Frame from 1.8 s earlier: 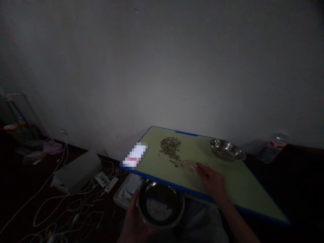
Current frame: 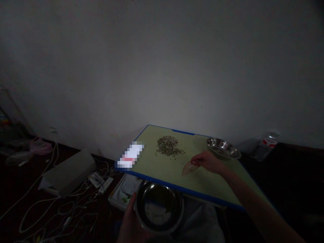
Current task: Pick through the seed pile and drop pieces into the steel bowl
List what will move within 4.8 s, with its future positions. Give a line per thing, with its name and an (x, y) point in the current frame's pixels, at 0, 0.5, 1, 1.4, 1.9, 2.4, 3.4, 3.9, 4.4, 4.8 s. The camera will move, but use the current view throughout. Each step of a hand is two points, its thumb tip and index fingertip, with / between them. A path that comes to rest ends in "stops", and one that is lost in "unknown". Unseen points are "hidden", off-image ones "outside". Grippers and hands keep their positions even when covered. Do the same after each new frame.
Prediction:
clear round plastic lid: (190, 168) (185, 156) (188, 151) (195, 168) (206, 161) (173, 148) (172, 151) (171, 151) (171, 151) (183, 158)
right hand: (193, 161)/(191, 165) (188, 153)/(185, 153) (194, 150)/(191, 150) (202, 167)/(201, 166) (209, 161)/(209, 161) (179, 149)/(177, 147) (178, 151)/(174, 149) (177, 152)/(174, 150) (177, 152)/(173, 151) (189, 158)/(186, 156)

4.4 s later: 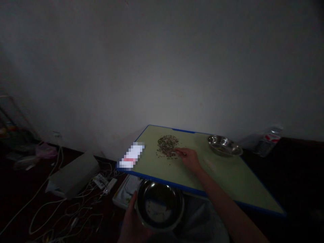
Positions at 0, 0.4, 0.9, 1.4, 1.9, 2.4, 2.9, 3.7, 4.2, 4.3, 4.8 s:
clear round plastic lid: (172, 151) (184, 157) (189, 158) (182, 157) (177, 158) (176, 158) (170, 156) (170, 168) (179, 170) (177, 171) (170, 177)
right hand: (177, 151)/(174, 150) (190, 156)/(187, 155) (195, 158)/(192, 158) (189, 158)/(186, 158) (184, 158)/(181, 158) (182, 158)/(179, 157) (176, 156)/(173, 156) (176, 164)/(173, 165) (186, 168)/(183, 169) (184, 170)/(180, 171) (176, 174)/(174, 177)

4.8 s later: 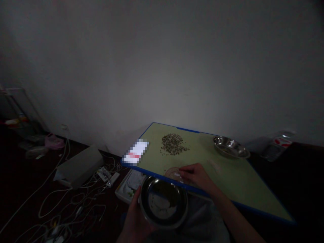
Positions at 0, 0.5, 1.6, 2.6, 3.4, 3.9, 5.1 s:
clear round plastic lid: (174, 175) (171, 170) (179, 145) (176, 150) (174, 152) (174, 153) (177, 155)
right hand: (180, 173)/(178, 176) (177, 168)/(174, 168) (185, 145)/(183, 143) (183, 149)/(179, 148) (181, 151)/(178, 150) (181, 152)/(178, 152) (182, 153)/(179, 154)

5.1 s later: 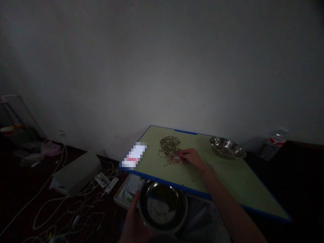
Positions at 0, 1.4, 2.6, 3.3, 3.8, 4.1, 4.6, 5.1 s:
round steel bowl with green seeds: (164, 206) (169, 212) hidden (166, 208) (165, 208) (165, 208) (165, 207) (163, 206)
clear round plastic lid: (175, 157) (208, 176) (181, 169) (175, 160) (172, 162) (172, 170) (171, 175) (171, 169)
left hand: (142, 190)/(155, 193) (148, 196)/(164, 196) unknown
right hand: (180, 156)/(177, 156) (215, 179)/(212, 179) (184, 168)/(183, 171) (181, 159)/(178, 158) (177, 161)/(174, 160) (177, 167)/(175, 167) (178, 173)/(176, 177) (177, 168)/(174, 169)

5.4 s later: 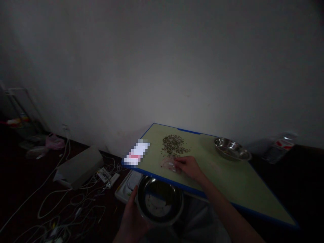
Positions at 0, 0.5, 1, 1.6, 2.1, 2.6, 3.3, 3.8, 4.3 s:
clear round plastic lid: (169, 165) (166, 172) (183, 148) (175, 153) (175, 150) (178, 146) (174, 144) (176, 146) (174, 148)
right hand: (175, 163)/(172, 164) (173, 168)/(170, 169) (189, 147)/(187, 147) (182, 151)/(179, 151) (180, 148)/(178, 149) (183, 143)/(181, 142) (178, 142)/(176, 140) (179, 145)/(178, 143) (179, 146)/(177, 145)

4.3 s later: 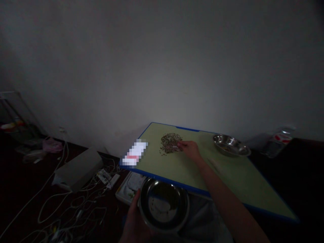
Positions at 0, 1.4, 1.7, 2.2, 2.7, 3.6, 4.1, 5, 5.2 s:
clear round plastic lid: (173, 146) (171, 149) (171, 151) (171, 153) (171, 154) (173, 156) stops
right hand: (178, 144)/(176, 143) (177, 148)/(175, 148) (177, 149)/(175, 149) (176, 150)/(175, 152) (176, 151)/(175, 154) (177, 152)/(178, 156) stops

